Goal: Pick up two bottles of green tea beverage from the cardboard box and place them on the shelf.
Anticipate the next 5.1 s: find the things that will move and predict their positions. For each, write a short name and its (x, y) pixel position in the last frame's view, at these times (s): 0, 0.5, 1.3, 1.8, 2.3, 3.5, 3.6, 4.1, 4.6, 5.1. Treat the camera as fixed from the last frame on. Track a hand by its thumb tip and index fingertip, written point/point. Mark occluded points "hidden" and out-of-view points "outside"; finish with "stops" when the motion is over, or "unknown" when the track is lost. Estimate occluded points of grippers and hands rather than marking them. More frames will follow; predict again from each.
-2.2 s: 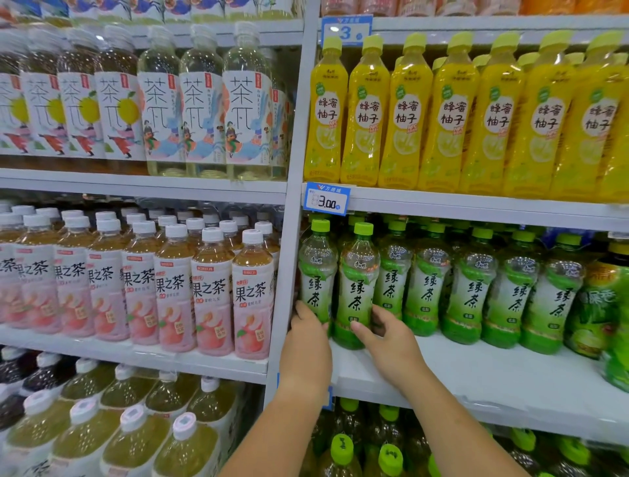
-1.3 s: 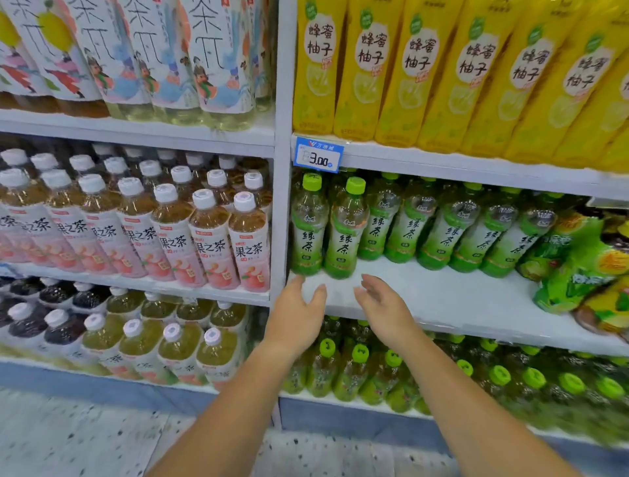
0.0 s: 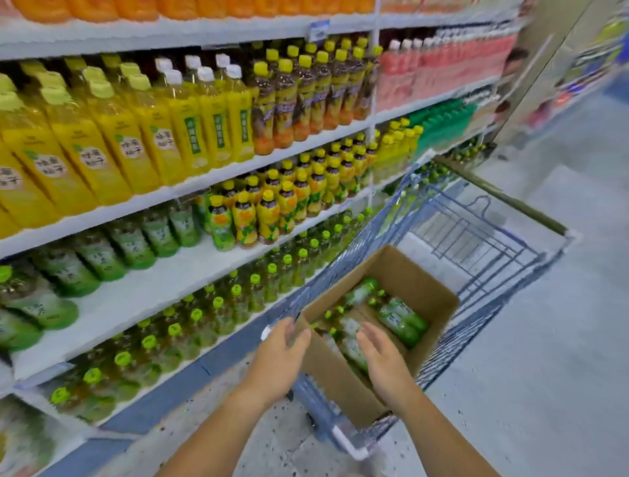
green tea bottle: (349, 327) (349, 327) (349, 327) (356, 322) (365, 331) (363, 288) (356, 288) (259, 337) (39, 410) (24, 339)
green tea bottle: (395, 323) (395, 323) (395, 323) (394, 322) (392, 327) (409, 280) (406, 276) (332, 279) (165, 325) (106, 293)
left hand: (313, 325)/(299, 312) (380, 315)/(363, 319) (368, 334)/(364, 339) (369, 316)/(364, 328) (381, 326)/(371, 337) (372, 280)/(357, 277) (365, 277)/(345, 270) (276, 322)/(259, 318) (41, 392)/(28, 394) (20, 331)/outside
right hand: (362, 333)/(364, 321) (421, 315)/(417, 309) (397, 321)/(400, 318) (391, 325)/(396, 322) (388, 331)/(392, 326) (408, 282)/(401, 280) (405, 277)/(397, 275) (333, 286)/(323, 280) (158, 333)/(148, 322) (97, 296)/(96, 283)

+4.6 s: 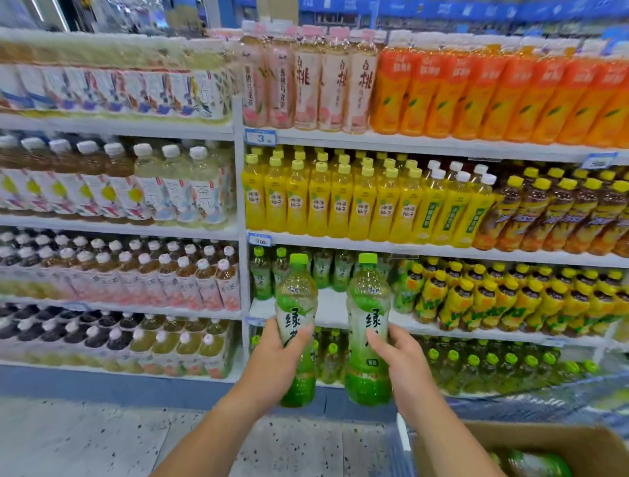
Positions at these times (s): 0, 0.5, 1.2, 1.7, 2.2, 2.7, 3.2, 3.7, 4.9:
green tea bottle: (296, 329) (283, 289) (299, 288) (305, 282) stops
green tea bottle: (369, 329) (330, 288) (331, 287) (326, 286) (322, 280) stops
left hand: (309, 318)/(303, 315) (292, 284)/(275, 268) (307, 294)/(302, 289) (311, 295)/(299, 278) (307, 294)/(292, 276) (308, 294)/(293, 278) (307, 294)/(293, 278) (302, 293)/(291, 278) (355, 311)/(350, 307)
right hand: (364, 330)/(360, 319) (327, 288)/(330, 280) (327, 291)/(330, 282) (322, 295)/(331, 282) (318, 293)/(323, 284) (321, 290)/(325, 281) (320, 290)/(327, 280) (319, 291)/(331, 280) (387, 323)/(394, 317)

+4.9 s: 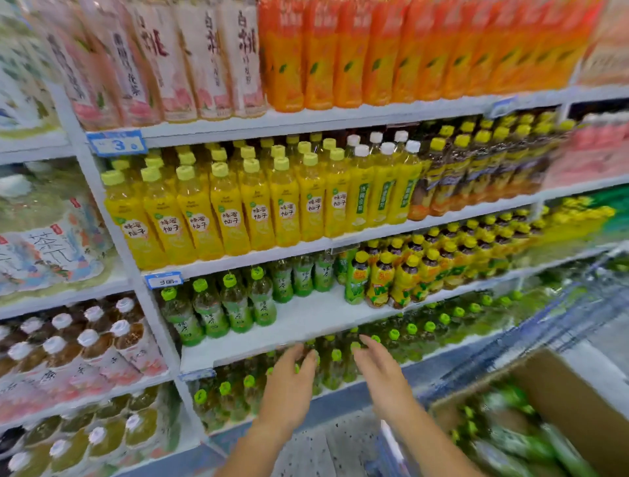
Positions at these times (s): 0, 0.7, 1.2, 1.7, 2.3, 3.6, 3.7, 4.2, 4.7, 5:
green tea bottle: hidden (498, 463) (498, 463) (498, 463) (499, 462) (534, 455) (533, 454) (381, 431) (279, 337) (289, 313)
green tea bottle: hidden (512, 440) (512, 440) (512, 440) (512, 444) outside outside (472, 416) (340, 329) (327, 305)
left hand: (313, 347)/(305, 338) (559, 445)/(519, 424) (577, 468)/(547, 465) (517, 473)/outside (509, 463)/(502, 469) (556, 463)/(515, 441) (549, 462)/(512, 442) (406, 442)/(376, 425) (296, 349)/(279, 334) (302, 319)/(290, 312)
right hand: (354, 348)/(358, 333) (624, 460)/(608, 435) outside/(628, 460) (559, 454)/(558, 445) (531, 464)/(520, 441) (614, 475)/(608, 468) (606, 469)/(600, 459) (452, 445)/(457, 417) (334, 361)/(342, 337) (326, 331)/(331, 312)

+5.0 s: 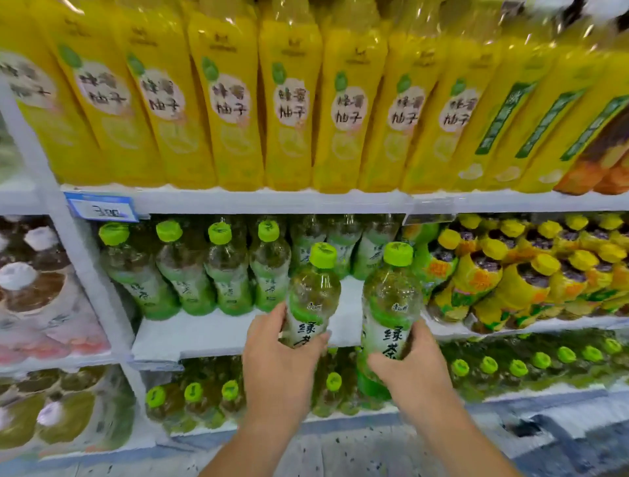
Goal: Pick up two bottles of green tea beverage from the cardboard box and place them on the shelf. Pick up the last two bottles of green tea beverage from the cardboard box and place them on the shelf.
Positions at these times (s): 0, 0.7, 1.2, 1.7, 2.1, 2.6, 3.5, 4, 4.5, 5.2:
green tea bottle: (311, 315) (313, 276) (310, 260) (308, 257) (309, 257) (309, 260) (316, 269) stops
green tea bottle: (388, 320) (363, 280) (356, 268) (349, 257) (350, 256) (349, 259) stops
left hand: (331, 329)/(312, 313) (332, 294)/(309, 276) (315, 304)/(299, 300) (317, 303)/(298, 307) (316, 304)/(294, 301) (314, 306)/(300, 292) (363, 393)/(340, 373) outside outside outside
right hand: (369, 358)/(383, 326) (346, 311)/(355, 282) (341, 312)/(350, 284) (335, 301)/(345, 278) (336, 301)/(347, 277) (337, 303)/(345, 279) (428, 406)/(430, 382) outside unknown

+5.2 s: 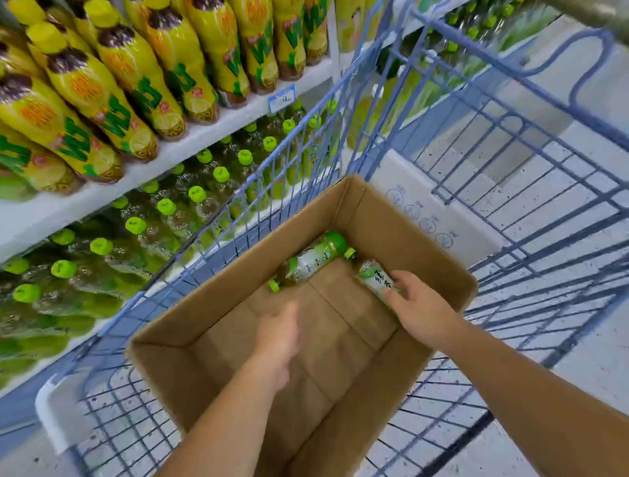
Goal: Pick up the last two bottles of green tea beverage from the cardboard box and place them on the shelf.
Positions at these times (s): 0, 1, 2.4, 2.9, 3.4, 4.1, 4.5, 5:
green tea bottle: (310, 261) (296, 310) (113, 378) hidden hidden outside outside outside
green tea bottle: (376, 278) (372, 289) (250, 392) outside hidden outside outside outside
left hand: (296, 301)/(297, 312) (303, 297)/(297, 303) (121, 350)/(135, 339) unknown
right hand: (382, 286)/(386, 274) (362, 296)/(380, 283) (182, 408)/(229, 372) unknown

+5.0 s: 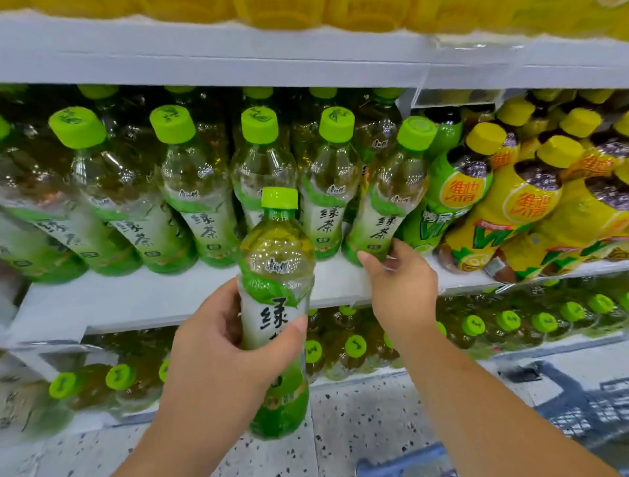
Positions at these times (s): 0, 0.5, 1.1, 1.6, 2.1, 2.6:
green tea bottle: (276, 313) (232, 342) (51, 268) outside (9, 244) outside
left hand: (309, 333)/(297, 302) (263, 361)/(248, 325) (74, 317)/(41, 253) outside (7, 300)/outside outside
right hand: (363, 250)/(373, 245) (361, 240)/(372, 240) (6, 327)/(42, 244) outside (29, 321)/(27, 282) (24, 315)/(15, 275)

